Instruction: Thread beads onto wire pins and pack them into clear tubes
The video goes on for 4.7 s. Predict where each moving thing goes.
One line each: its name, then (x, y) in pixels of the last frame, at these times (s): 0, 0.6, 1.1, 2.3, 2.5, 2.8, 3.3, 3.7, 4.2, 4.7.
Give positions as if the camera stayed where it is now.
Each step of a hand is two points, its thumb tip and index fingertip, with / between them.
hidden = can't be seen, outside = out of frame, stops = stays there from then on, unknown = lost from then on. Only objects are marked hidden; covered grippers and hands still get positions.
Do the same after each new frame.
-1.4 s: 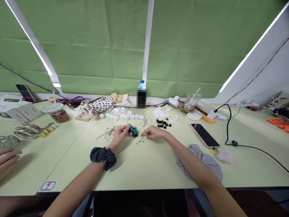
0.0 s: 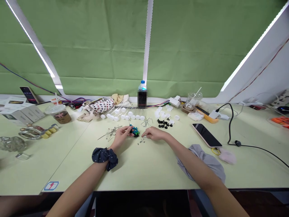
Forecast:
small dark bead with wire pin: (131, 127) (131, 127) (131, 127) (135, 130) (135, 130) stops
thin bent metal pin: (144, 138) (144, 138) (144, 137) (139, 130) stops
left hand: (132, 128)/(134, 128) (131, 128)/(134, 128) (132, 128)/(134, 128) (135, 133)/(136, 129) stops
right hand: (149, 137)/(142, 138) (149, 137)/(142, 137) (149, 137)/(143, 137) (141, 130)/(136, 129) (141, 131)/(136, 130) (141, 131)/(136, 130) (140, 131)/(137, 131) (140, 130)/(139, 132) stops

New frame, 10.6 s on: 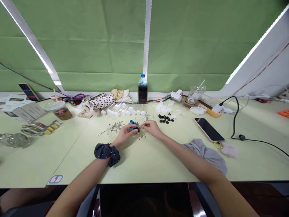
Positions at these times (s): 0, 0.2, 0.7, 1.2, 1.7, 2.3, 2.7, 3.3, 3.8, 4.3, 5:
small dark bead with wire pin: (137, 128) (136, 126) (136, 127) (136, 126) (132, 122) (131, 122) (133, 125) (132, 123) (131, 122) (131, 122) (133, 124)
thin bent metal pin: (140, 126) (140, 125) (141, 126) (140, 126) (143, 125) (144, 127) (144, 128) (147, 128) (147, 128) (147, 128) hidden
small black cap: hidden hidden hidden hidden hidden hidden hidden hidden hidden (160, 116) (138, 125)
left hand: (138, 130)/(139, 127) (137, 129)/(138, 126) (137, 129)/(139, 126) (137, 128)/(138, 126) (133, 125)/(133, 122) (132, 125)/(133, 121) (134, 129)/(135, 127) (133, 126)/(132, 124) (130, 123)/(131, 121) (128, 123)/(129, 119) (132, 126)/(132, 122)
right hand: (140, 126)/(141, 128) (141, 124)/(142, 127) (141, 126)/(142, 129) (140, 125)/(142, 128) (145, 124)/(146, 127) (146, 126)/(146, 128) (146, 127)/(146, 128) (152, 123)/(151, 123) (162, 124)/(159, 123) (159, 124)/(158, 123) (139, 128)/(138, 124)

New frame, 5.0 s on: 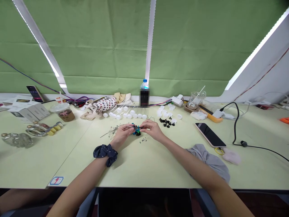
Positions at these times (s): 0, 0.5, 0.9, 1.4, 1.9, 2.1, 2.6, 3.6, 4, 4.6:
right hand: (141, 131)/(140, 127) (140, 133)/(139, 130) (141, 129)/(142, 128) (139, 129)/(139, 126) (141, 127)/(141, 127) (141, 130)/(141, 127) (142, 125)/(143, 133) (141, 126)/(142, 132) (142, 125)/(143, 130) (140, 127)/(141, 133)

